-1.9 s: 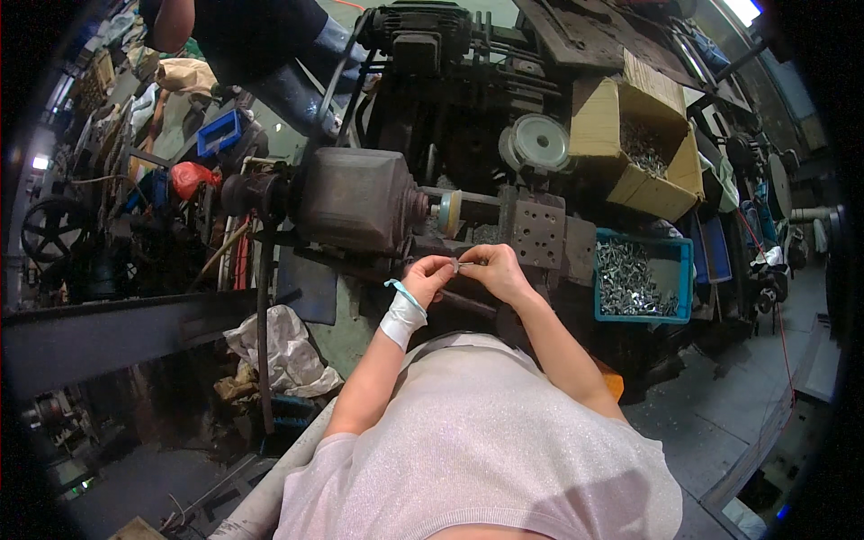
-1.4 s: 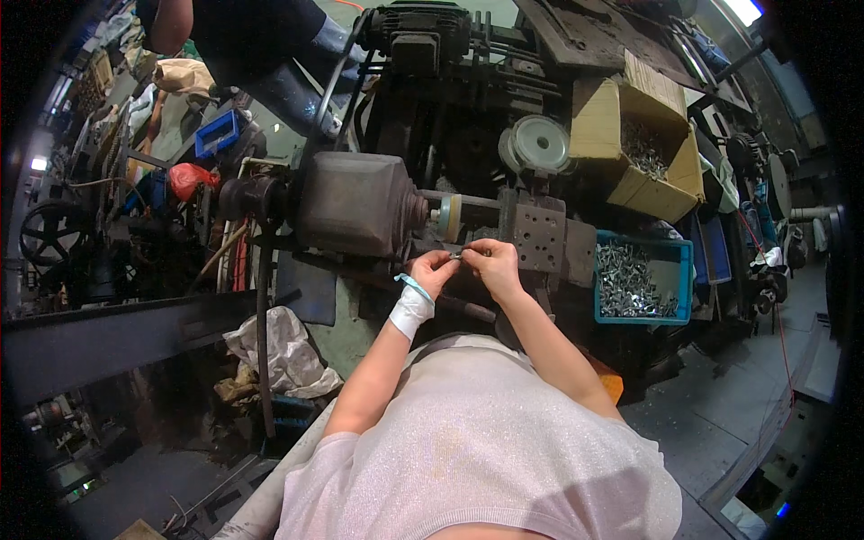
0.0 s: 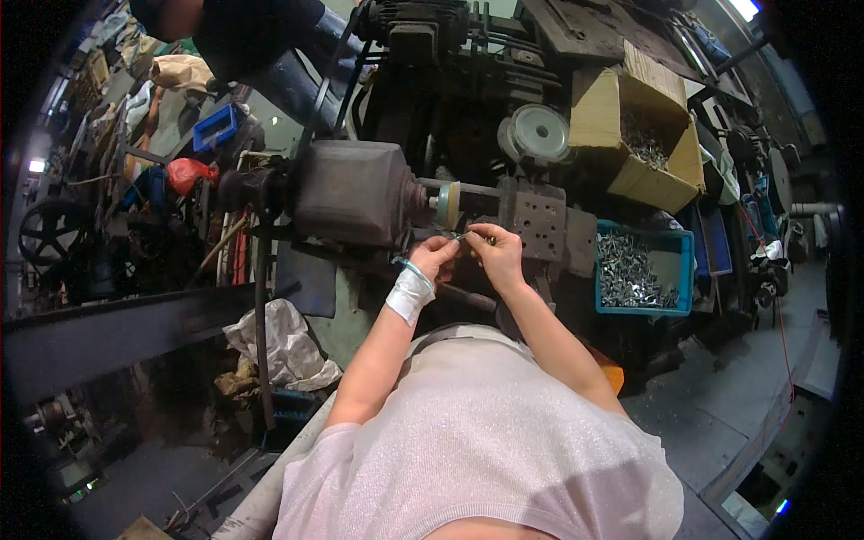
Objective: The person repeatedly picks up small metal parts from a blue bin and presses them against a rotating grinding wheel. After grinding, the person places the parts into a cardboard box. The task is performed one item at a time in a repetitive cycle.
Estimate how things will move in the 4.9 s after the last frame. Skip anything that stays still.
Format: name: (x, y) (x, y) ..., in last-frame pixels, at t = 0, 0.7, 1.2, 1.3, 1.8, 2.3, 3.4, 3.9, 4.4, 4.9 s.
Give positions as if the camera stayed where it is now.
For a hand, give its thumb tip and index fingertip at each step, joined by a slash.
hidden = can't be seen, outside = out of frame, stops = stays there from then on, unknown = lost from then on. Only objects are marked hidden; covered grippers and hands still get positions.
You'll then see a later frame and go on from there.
small shiny metal part: hidden hidden hidden hidden hidden (458, 256) (458, 247) (455, 235) (455, 230) (459, 236)
handful of small metal parts: hidden (479, 227) (491, 250) (499, 248) hidden hidden hidden hidden hidden hidden
left hand: (456, 240)/(457, 249) (457, 230)/(457, 237) (441, 240)/(454, 244) (431, 240)/(450, 240) (429, 246)/(442, 236) (443, 248)/(452, 238) (459, 256)/(459, 257) (458, 238)/(461, 239) (458, 229)/(459, 236) (454, 243)/(457, 248)
right hand: (470, 237)/(469, 231) (465, 224)/(464, 220) (491, 227)/(487, 227) (497, 228)/(493, 230) (468, 252)/(469, 264) (471, 256)/(471, 256) (466, 242)/(465, 244) (467, 229)/(466, 231) (465, 222)/(465, 221) (470, 228)/(469, 228)

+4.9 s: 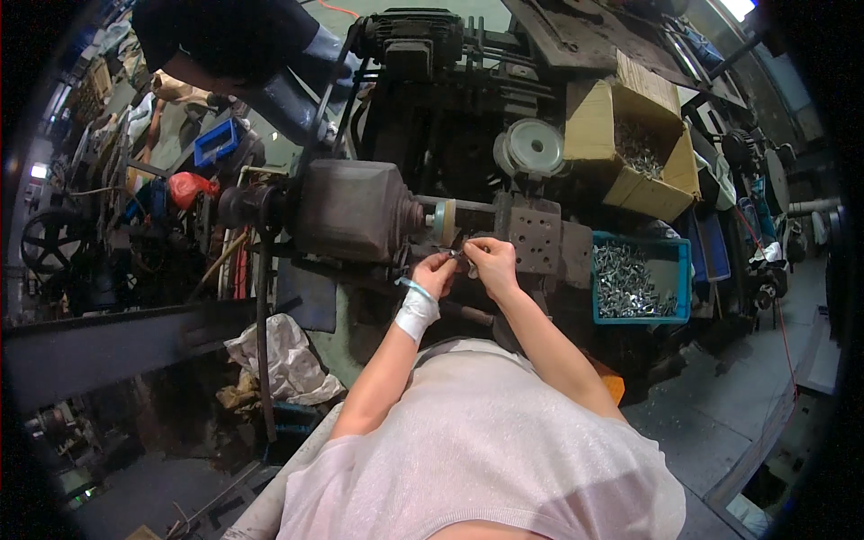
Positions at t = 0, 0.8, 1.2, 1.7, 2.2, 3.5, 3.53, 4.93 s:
handful of small metal parts: hidden hidden hidden (506, 271) (585, 223) hidden hidden hidden
left hand: (451, 259)/(454, 264) (453, 252)/(452, 254) (453, 253)/(455, 252) (454, 267)/(459, 274) (422, 276)/(433, 278) (449, 277)/(461, 272) (450, 278)/(461, 273) (467, 287)/(466, 283)
right hand: (467, 245)/(466, 244) (462, 240)/(462, 238) (463, 240)/(464, 236) (501, 245)/(495, 248) (597, 209)/(591, 209) (463, 301)/(466, 289) (463, 300)/(466, 289) (473, 274)/(471, 271)

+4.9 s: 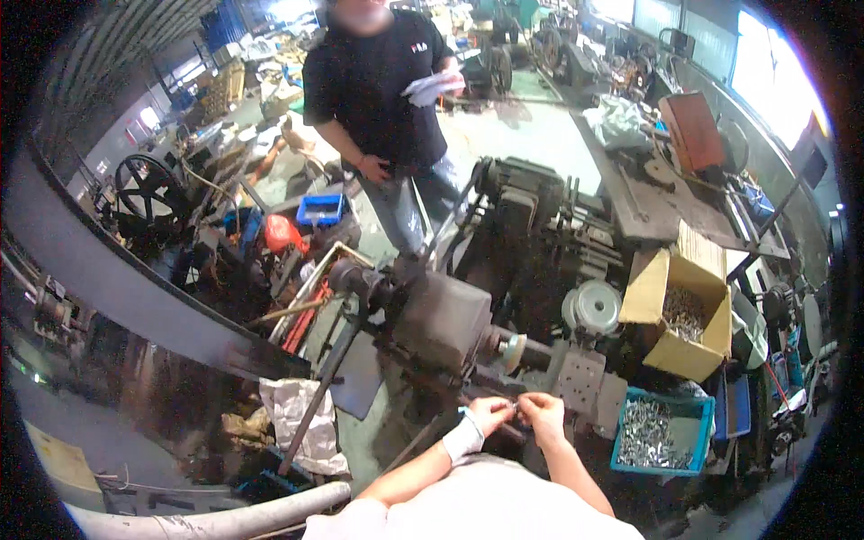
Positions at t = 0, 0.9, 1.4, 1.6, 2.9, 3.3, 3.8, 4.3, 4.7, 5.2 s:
small shiny metal part: (516, 405) (508, 380) (511, 374) (511, 375) (511, 376) hidden hidden hidden hidden hidden
left hand: (514, 410)/(513, 408) (508, 384)/(509, 390) (510, 376)/(511, 382) (509, 376)/(510, 381) (510, 378)/(510, 382) (502, 380)/(506, 381) (492, 381)/(515, 396) (508, 405)/(512, 403) stops
right hand: (522, 401)/(521, 399) (519, 377)/(518, 376) (520, 370)/(521, 368) (520, 370)/(522, 367) (521, 372)/(520, 370) (522, 370)/(524, 366) (509, 407)/(511, 403) (518, 402)/(516, 399) stops

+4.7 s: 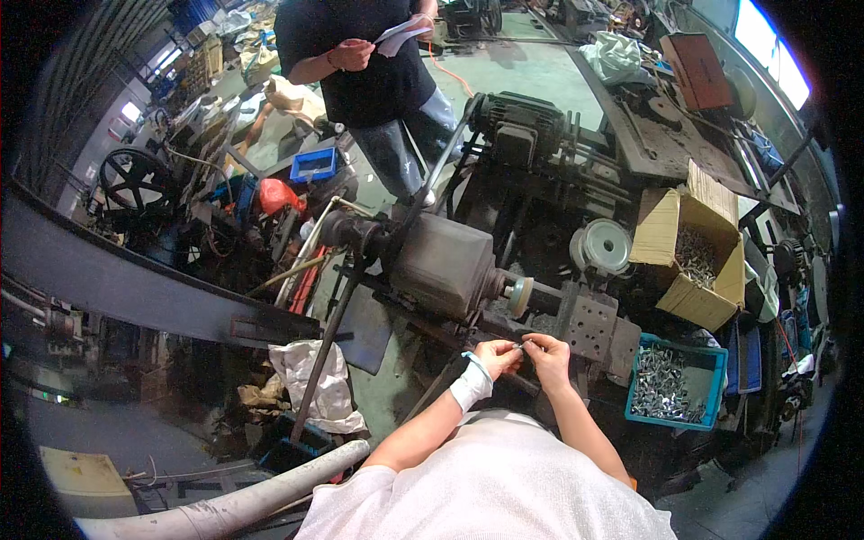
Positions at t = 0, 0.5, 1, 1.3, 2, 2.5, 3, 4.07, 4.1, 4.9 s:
small shiny metal part: (521, 344) (519, 345) (520, 345) (519, 345) (520, 346) (520, 346) (520, 345) (517, 327) (516, 326) (517, 319)
left hand: (519, 351)/(521, 350) (518, 350)/(520, 348) (519, 349)/(520, 348) (519, 351)/(520, 349) (519, 352)/(520, 350) (520, 352)/(520, 351) (521, 350)/(521, 350) (520, 331)/(522, 332) (519, 330)/(522, 331) (517, 324)/(520, 324)
right hand: (527, 345)/(526, 340) (527, 343)/(526, 339) (527, 339)/(526, 338) (528, 339)/(526, 338) (528, 342)/(527, 340) (529, 339)/(527, 338) (529, 342)/(527, 339) (529, 321)/(530, 319) (529, 320)/(530, 318) (528, 313)/(529, 311)

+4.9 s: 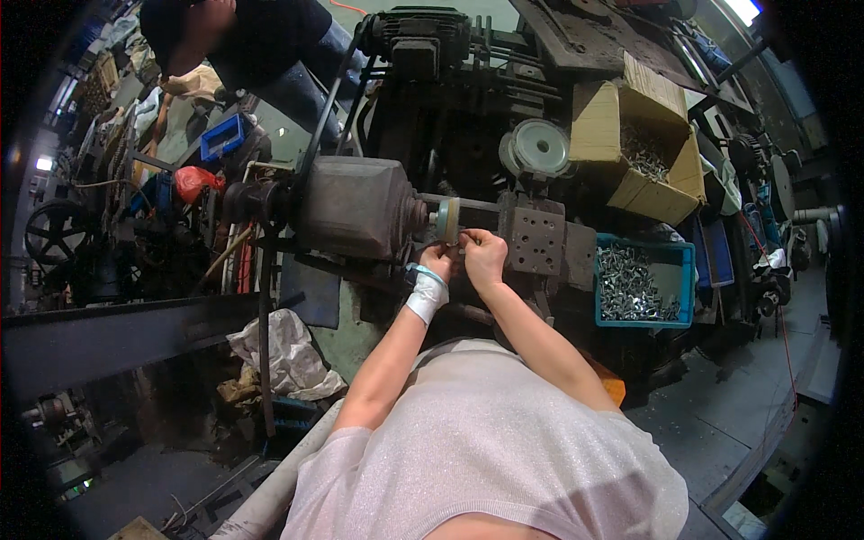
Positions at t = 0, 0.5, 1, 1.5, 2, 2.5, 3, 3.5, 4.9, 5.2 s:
small shiny metal part: (454, 244) (460, 259) (463, 257) (461, 257) (460, 257) (457, 257) (463, 258) (461, 256) (456, 245) (461, 264)
left hand: (454, 249)/(458, 249) (447, 255)/(461, 270) (461, 261)/(463, 267) (461, 263)/(462, 264) (461, 262)/(462, 262) (457, 267)/(458, 269) (464, 265)/(464, 266) (459, 270)/(460, 272) (454, 248)/(458, 249) (464, 271)/(467, 267)
right hand: (464, 236)/(465, 232) (471, 257)/(469, 250) (469, 253)/(470, 252) (469, 251)/(468, 253) (468, 251)/(468, 249) (464, 258)/(463, 255) (469, 255)/(468, 251) (467, 254)/(466, 250) (462, 240)/(462, 237) (475, 262)/(474, 258)

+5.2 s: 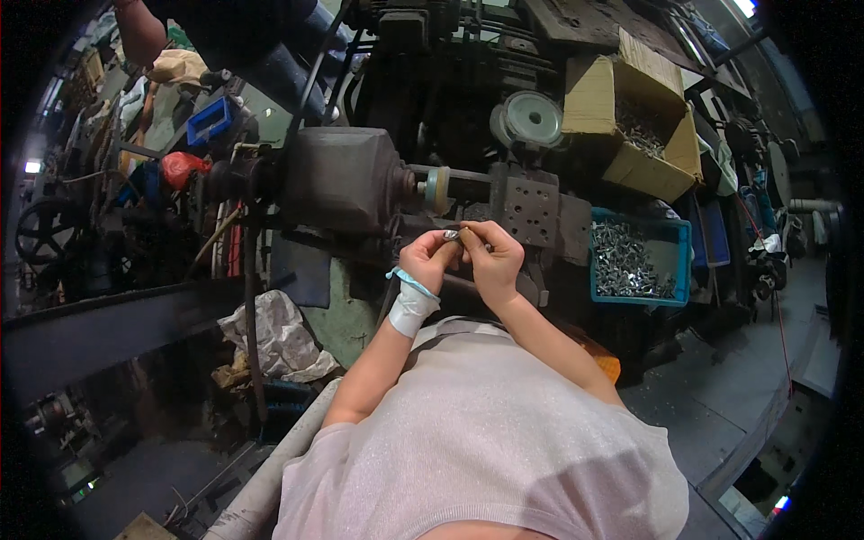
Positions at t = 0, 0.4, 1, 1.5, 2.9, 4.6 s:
small shiny metal part: (452, 235) (458, 245) (466, 254) hidden hidden hidden
left hand: (454, 242)/(458, 238) (463, 254)/(465, 246) (466, 259)/(463, 251) (460, 258)/(460, 254) (475, 257)/(475, 257) (457, 261)/(458, 262)
right hand: (466, 233)/(465, 228) (472, 245)/(476, 236) (480, 252)/(480, 242) (586, 184)/(582, 185) (648, 271)/(658, 278) (628, 267)/(642, 268)

